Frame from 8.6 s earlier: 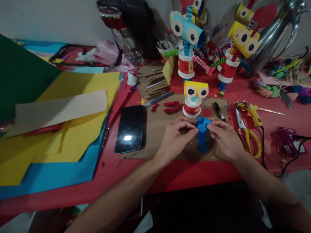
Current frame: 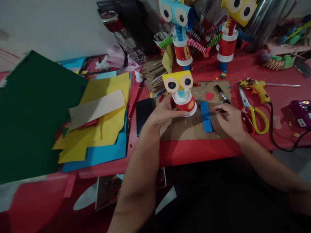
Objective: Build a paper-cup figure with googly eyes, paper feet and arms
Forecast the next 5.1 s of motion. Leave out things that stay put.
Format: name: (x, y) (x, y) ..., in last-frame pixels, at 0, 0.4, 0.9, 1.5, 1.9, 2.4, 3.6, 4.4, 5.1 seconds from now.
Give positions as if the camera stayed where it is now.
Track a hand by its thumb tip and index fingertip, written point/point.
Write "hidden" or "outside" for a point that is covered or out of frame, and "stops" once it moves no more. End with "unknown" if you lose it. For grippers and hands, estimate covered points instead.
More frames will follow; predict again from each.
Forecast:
blue paper piece: (189, 110) (189, 110) (189, 110) (189, 110) (189, 110) (193, 106) (207, 88) (216, 124) (216, 128)
paper-cup figure with yellow head and no arms: (182, 95) (184, 94) (185, 93) (162, 78) (155, 77) (132, 74) (188, 106) stops
left hand: (191, 114)/(188, 94) (190, 115)/(187, 94) (171, 108)/(171, 86) (179, 97)/(167, 80) (170, 90)/(153, 77) (155, 85)/(135, 78) (190, 120)/(189, 107) (218, 127)/(212, 129) (222, 133)/(214, 133)
right hand: (217, 112)/(210, 112) (217, 112)/(210, 112) (217, 112)/(210, 113) (214, 113)/(206, 112) (194, 118)/(188, 112) (197, 109)/(193, 110) (208, 92)/(210, 91) (218, 133)/(218, 131) (220, 134)/(219, 134)

